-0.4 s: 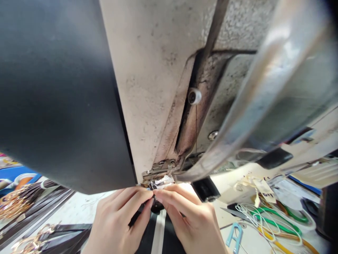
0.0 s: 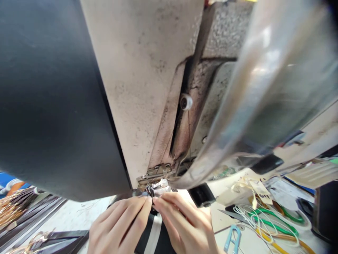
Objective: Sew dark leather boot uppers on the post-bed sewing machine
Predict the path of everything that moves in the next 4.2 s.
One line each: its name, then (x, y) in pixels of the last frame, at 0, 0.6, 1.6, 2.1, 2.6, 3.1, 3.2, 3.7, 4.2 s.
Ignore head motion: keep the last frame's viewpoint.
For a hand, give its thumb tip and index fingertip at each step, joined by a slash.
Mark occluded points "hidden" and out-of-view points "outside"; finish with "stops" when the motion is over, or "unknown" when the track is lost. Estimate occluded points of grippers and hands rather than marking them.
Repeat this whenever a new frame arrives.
black leather boot upper with white seam tape: (153, 231) (161, 226) (156, 227) (165, 229) (149, 240) (152, 251) (155, 252) (154, 248) (154, 249)
left hand: (144, 221)/(152, 205) (140, 216)/(147, 200) (141, 195)/(148, 201) unknown

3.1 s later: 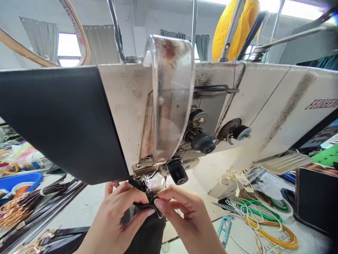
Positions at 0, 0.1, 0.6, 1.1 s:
left hand: (148, 204)/(148, 208) (141, 207)/(149, 219) (146, 203)/(151, 200) (143, 203)/(151, 204)
right hand: (154, 198)/(154, 209) (154, 194)/(155, 205) (153, 203)/(153, 193) (155, 204)/(155, 199)

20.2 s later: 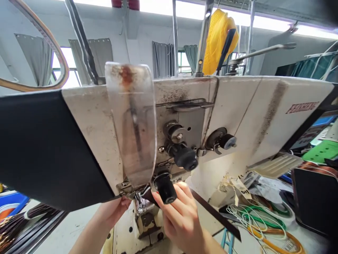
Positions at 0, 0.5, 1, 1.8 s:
dark brown leather boot upper with strap: (156, 198) (158, 203) (158, 220) (151, 222)
right hand: (166, 202)/(151, 196) (158, 223)/(145, 222) (159, 219)/(146, 202) (162, 215)/(152, 217)

